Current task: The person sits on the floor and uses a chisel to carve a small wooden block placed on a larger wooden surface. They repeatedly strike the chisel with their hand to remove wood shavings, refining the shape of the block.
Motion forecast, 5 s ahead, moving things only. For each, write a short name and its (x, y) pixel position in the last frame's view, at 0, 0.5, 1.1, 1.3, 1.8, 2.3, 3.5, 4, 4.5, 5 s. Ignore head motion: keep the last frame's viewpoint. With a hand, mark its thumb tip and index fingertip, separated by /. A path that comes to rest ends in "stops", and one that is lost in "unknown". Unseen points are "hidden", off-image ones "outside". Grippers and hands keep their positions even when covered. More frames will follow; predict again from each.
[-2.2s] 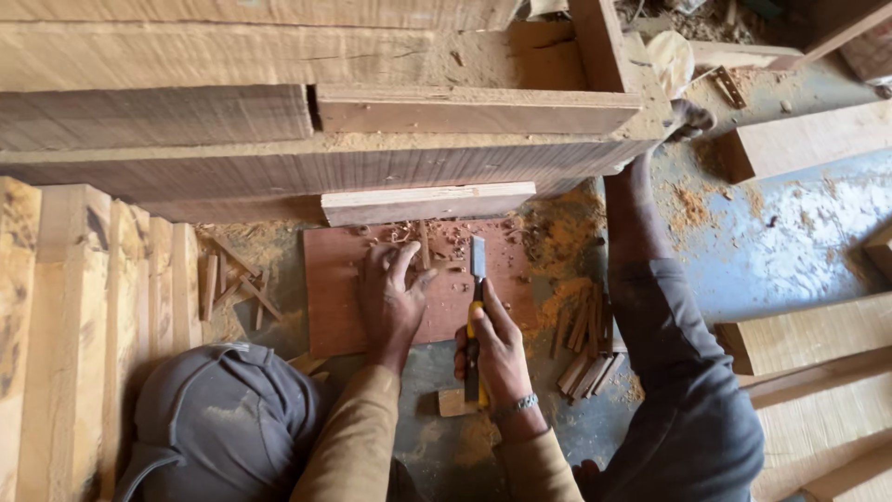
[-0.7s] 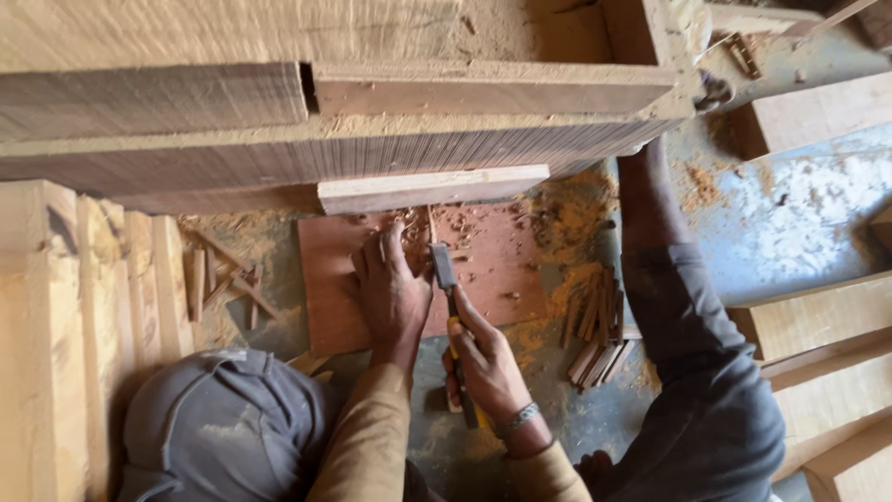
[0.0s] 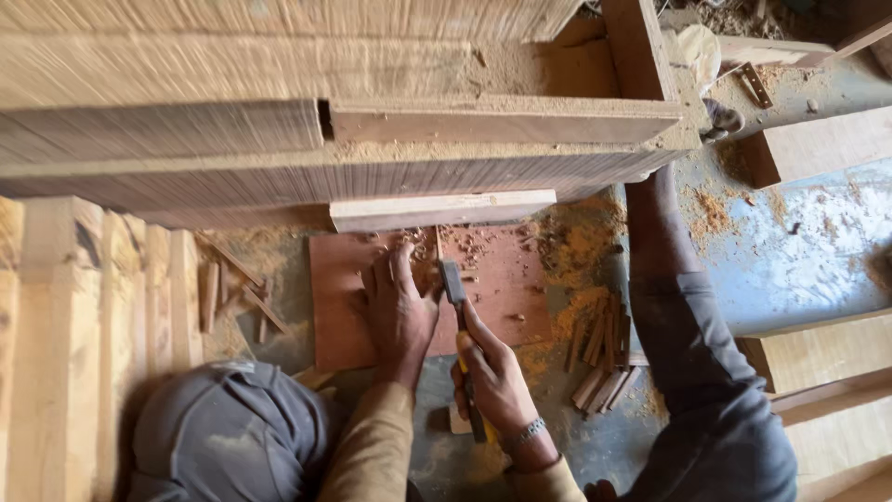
chisel with yellow and black handle: (463, 340) (463, 311) (467, 311) (467, 312) (473, 325) (465, 304) (519, 338) (476, 351) (455, 350) (453, 348)
left hand: (440, 271)/(404, 237) (446, 282)/(408, 243) (452, 281)/(411, 241) (450, 281)/(409, 242) (446, 280)/(410, 239) (453, 282)/(419, 249) (421, 261)/(410, 244) (440, 291)/(406, 247) (424, 278)/(403, 236) (427, 284)/(426, 242)
right hand: (463, 332)/(464, 294) (461, 310)/(459, 275) (463, 310)/(458, 275) (464, 301)/(460, 269) (472, 311)/(464, 275) (473, 293)/(470, 263) (514, 345)/(527, 298) (479, 365)/(480, 318) (451, 359)/(459, 311) (450, 355)/(458, 311)

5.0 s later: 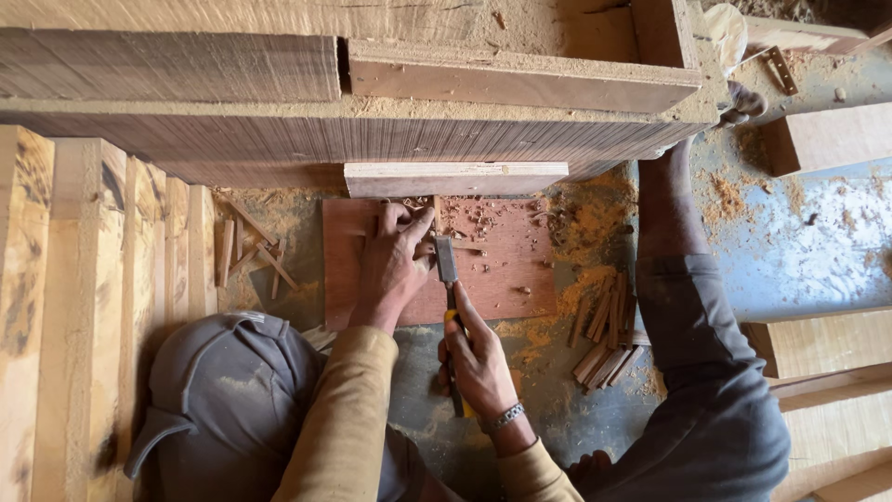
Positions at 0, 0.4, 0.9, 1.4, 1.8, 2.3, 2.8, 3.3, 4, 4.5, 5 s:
chisel with yellow and black handle: (453, 318) (463, 320) (463, 320) (450, 313) (452, 314) (456, 310) (454, 318) (452, 302) (454, 280) (495, 299) (490, 322)
left hand: (433, 256)/(434, 213) (442, 258)/(436, 219) (444, 256)/(425, 203) (441, 254)/(423, 194) (440, 250)/(421, 195) (435, 252)/(421, 196) (437, 248)/(417, 191) (429, 252)/(416, 199) (440, 251)/(420, 196) (445, 242)/(437, 239) (449, 252)/(439, 260)
right hand: (450, 323)/(461, 282) (461, 326)/(469, 284) (461, 327)/(472, 285) (448, 318)/(467, 275) (450, 314)/(466, 277) (451, 291)/(464, 259) (451, 318)/(464, 280) (448, 296)/(457, 261) (453, 270)/(466, 236) (504, 293)/(514, 261) (494, 320)/(504, 281)

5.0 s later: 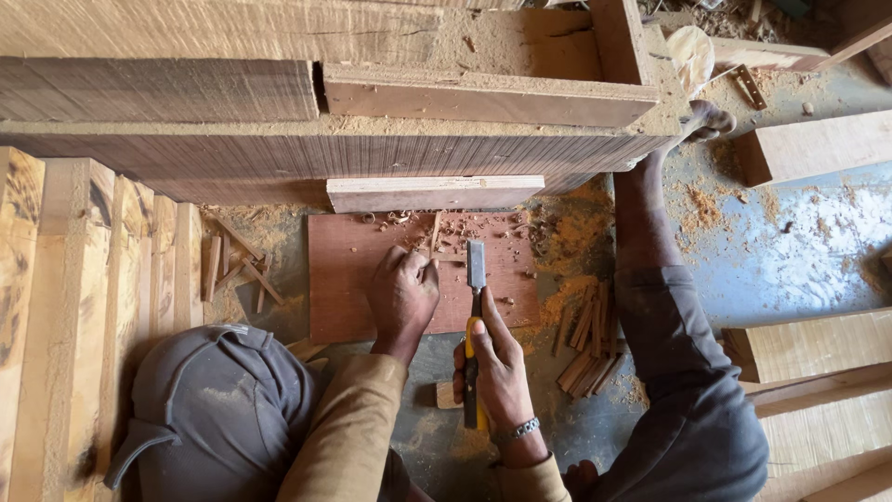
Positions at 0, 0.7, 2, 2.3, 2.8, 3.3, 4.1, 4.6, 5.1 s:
chisel with yellow and black handle: (474, 326) (454, 334) (441, 313) (444, 317) (440, 290) (511, 327) (481, 331) (459, 334) (449, 322)
left hand: (435, 260)/(426, 268) (439, 261)/(412, 239) (424, 254)/(409, 231) (426, 254)/(407, 232) (414, 248)/(409, 232) (435, 257)/(424, 258) (451, 266)/(423, 261) (443, 267)/(411, 233) (432, 264)/(411, 228)
right hand: (478, 324)/(488, 287) (451, 333)/(462, 295) (438, 315)/(449, 274) (438, 315)/(450, 274) (442, 287)/(450, 251) (517, 323)/(528, 288) (481, 332)/(493, 293) (455, 330)/(464, 291) (444, 318)/(459, 283)

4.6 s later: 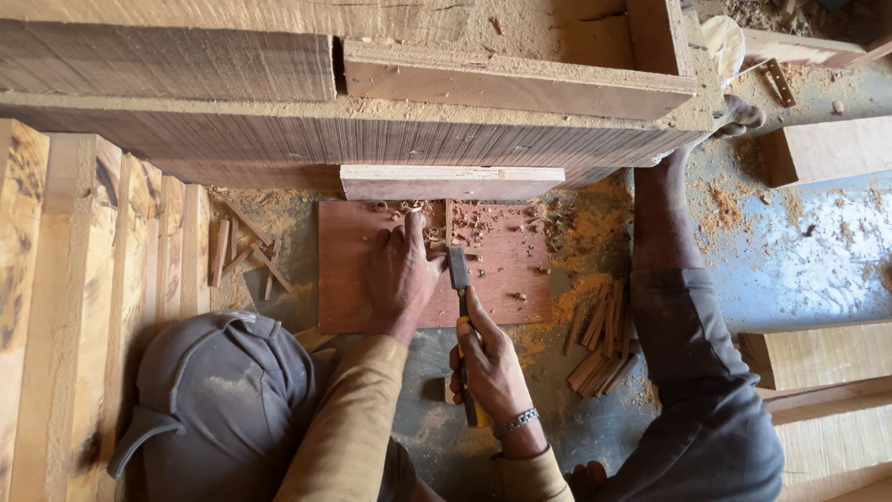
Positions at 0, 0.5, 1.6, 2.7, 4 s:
chisel with yellow and black handle: (464, 328) (454, 315) (453, 301) (521, 296) (459, 315)
left hand: (449, 258)/(417, 223) (438, 254)/(417, 217) (437, 244)/(414, 214) (444, 248)/(432, 253) (452, 258)/(426, 242)
right hand: (460, 324)/(470, 284) (449, 311)/(466, 275) (448, 300)/(457, 264) (531, 293)/(545, 257) (458, 310)/(469, 279)

